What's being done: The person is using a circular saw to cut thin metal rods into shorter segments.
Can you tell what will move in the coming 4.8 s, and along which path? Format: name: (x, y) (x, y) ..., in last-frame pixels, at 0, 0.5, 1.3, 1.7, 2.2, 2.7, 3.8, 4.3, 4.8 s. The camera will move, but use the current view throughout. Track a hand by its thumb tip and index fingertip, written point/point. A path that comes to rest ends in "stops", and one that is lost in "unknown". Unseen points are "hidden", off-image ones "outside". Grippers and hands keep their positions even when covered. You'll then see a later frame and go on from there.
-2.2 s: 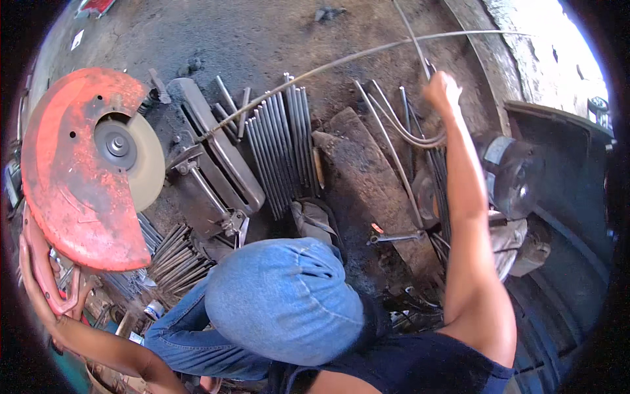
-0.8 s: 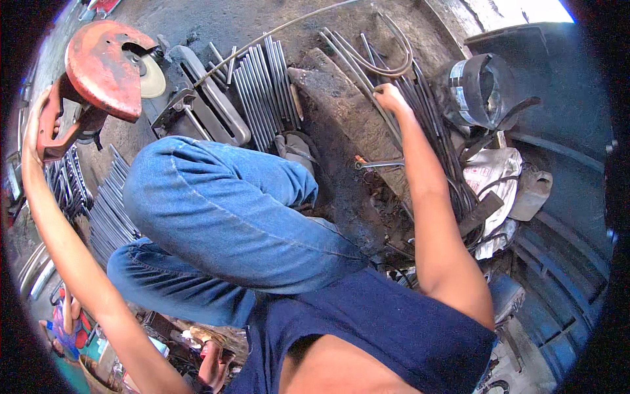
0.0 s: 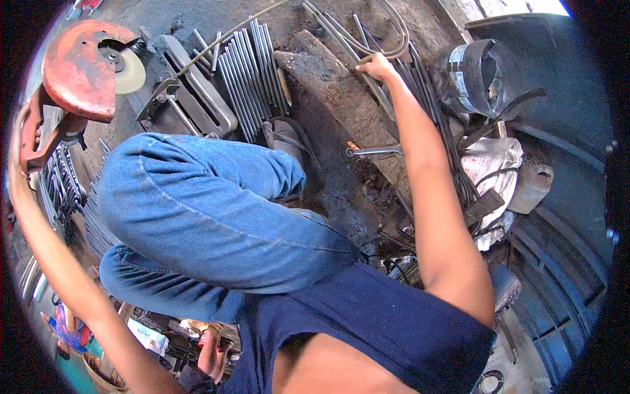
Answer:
short straight metal rod: (354, 59) (361, 63) (358, 57) (365, 64) (371, 77) (369, 77) (369, 67) (396, 8) hidden
left hand: (35, 153)/(41, 150) (114, 272)/(120, 267) (208, 327)/(213, 320) (219, 332)/(222, 325) (222, 338)/(224, 330) (231, 347)/(231, 338) (38, 92)/(47, 99) unknown
right hand: (356, 69)/(360, 65) (363, 70)/(364, 68) (362, 67)/(363, 65) (373, 58)/(370, 61) (376, 88)/(381, 82) (377, 94)/(380, 86) (372, 74)/(382, 81) (388, 30)/(376, 41) unknown

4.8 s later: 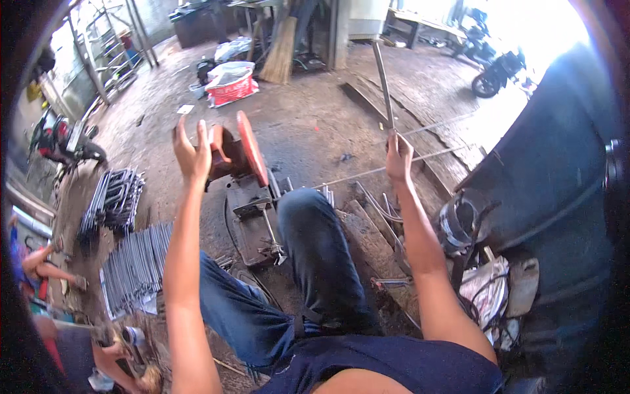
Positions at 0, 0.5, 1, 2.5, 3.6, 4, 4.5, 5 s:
short straight metal rod: (391, 120) (277, 93) (253, 131) (243, 166) (245, 157) (244, 158) (239, 161) (216, 163)
left hand: (201, 123)/(185, 117) (197, 158)/(205, 147) (208, 170)/(216, 162) (190, 188)/(198, 181) (233, 166)/(233, 159) (229, 166)/(233, 158) (223, 169)/(225, 157) (192, 166)/(198, 160)
right hand: (390, 132)/(389, 147) (294, 109)/(307, 113) (265, 139)/(271, 135) (242, 169)/(234, 165) (294, 149)/(289, 160) (299, 149)/(293, 157) (309, 144)/(300, 148) (294, 153)/(294, 152)

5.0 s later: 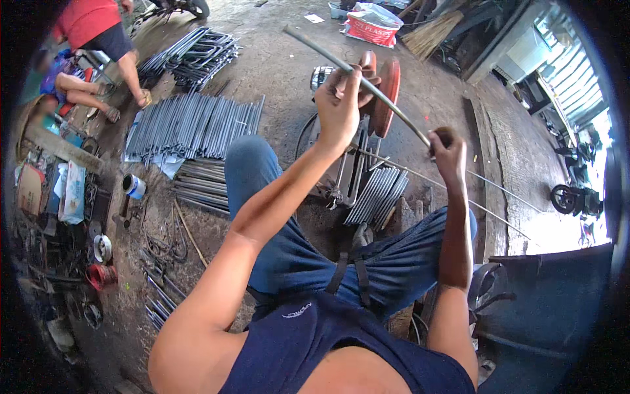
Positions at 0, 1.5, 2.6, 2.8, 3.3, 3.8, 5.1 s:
long thin metal rod: (436, 183) (436, 183) (436, 183) (436, 183) (436, 183) (422, 178) (394, 177)
short straight metal rod: (369, 87) (239, 182) hidden hidden hidden hidden hidden
left hand: (358, 72)/(364, 71) (153, 142)/(147, 147) (240, 91)/(235, 89) (292, 66)/(284, 66) (353, 51)/(343, 44) (381, 55)/(372, 45) (384, 58)/(378, 55)
right hand: (434, 134)/(432, 132) (230, 183)/(233, 184) (466, 191)/(454, 181) (489, 209)/(487, 207) (425, 186)/(421, 187) (428, 175)/(424, 175) (403, 176)/(401, 177)

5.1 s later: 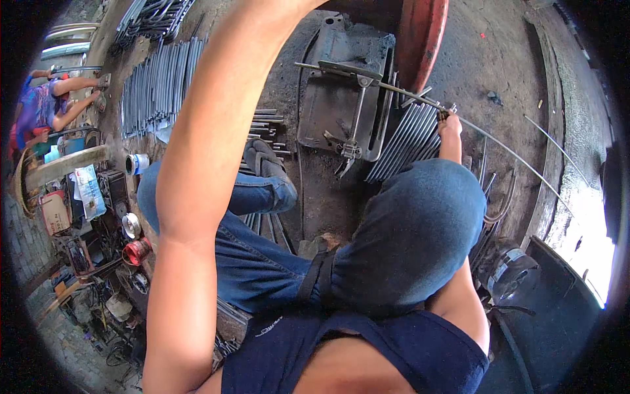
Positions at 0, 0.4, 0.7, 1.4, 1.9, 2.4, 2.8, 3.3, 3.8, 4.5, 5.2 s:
long thin metal rod: (438, 106) (429, 102) (429, 101) (460, 121) stops
short straight metal rod: hidden hidden hidden (474, 204) (472, 198) (476, 166) (476, 128) (417, 111) (366, 70) (359, 72) (349, 72)
left hand: outside outside outside outside outside outside (252, 57)/(238, 49) (304, 131)/(305, 128) (317, 115)/(317, 115) (320, 108)/(319, 108) (307, 74)/(308, 77)
right hand: (449, 109)/(446, 110) (436, 101)/(433, 102) (436, 100)/(435, 103) (456, 164)/(456, 164) (467, 201)/(470, 201) (461, 216)/(464, 218) (462, 220)/(465, 221) (438, 132)/(443, 131) (401, 85)/(400, 81) (397, 91)/(397, 81) (402, 92)/(400, 86)

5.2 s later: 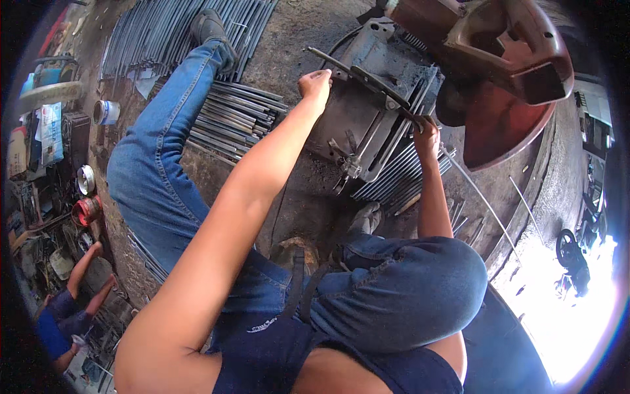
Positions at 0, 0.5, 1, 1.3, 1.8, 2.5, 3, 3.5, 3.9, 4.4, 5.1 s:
left hand: (329, 70)/(328, 73) (324, 60)/(323, 62) (331, 64)/(331, 67) (332, 65)/(332, 69) (336, 63)/(336, 74) (343, 63)/(341, 73) (349, 65)/(335, 73) (352, 65)/(339, 75) (351, 67)/(335, 74) (347, 65)/(344, 70) (347, 63)/(346, 70)

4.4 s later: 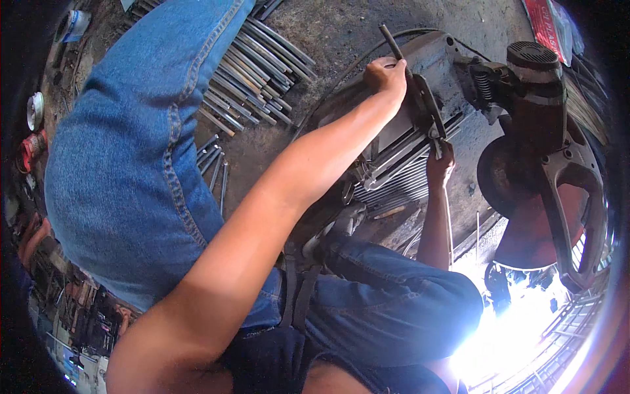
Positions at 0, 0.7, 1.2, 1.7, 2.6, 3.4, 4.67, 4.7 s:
left hand: (402, 61)/(393, 63) (407, 62)/(400, 67) (409, 63)/(396, 65) (408, 62)/(395, 65) (419, 101)/(427, 88) (392, 114)/(412, 99) (386, 107)/(414, 94) (385, 107)/(414, 94)
right hand: (435, 142)/(438, 139) (435, 143)/(439, 141) (436, 143)/(440, 141) (435, 145)/(440, 141) (431, 141)/(433, 136) (423, 139)/(431, 131) (381, 209)/(384, 208) (381, 209)/(384, 208)

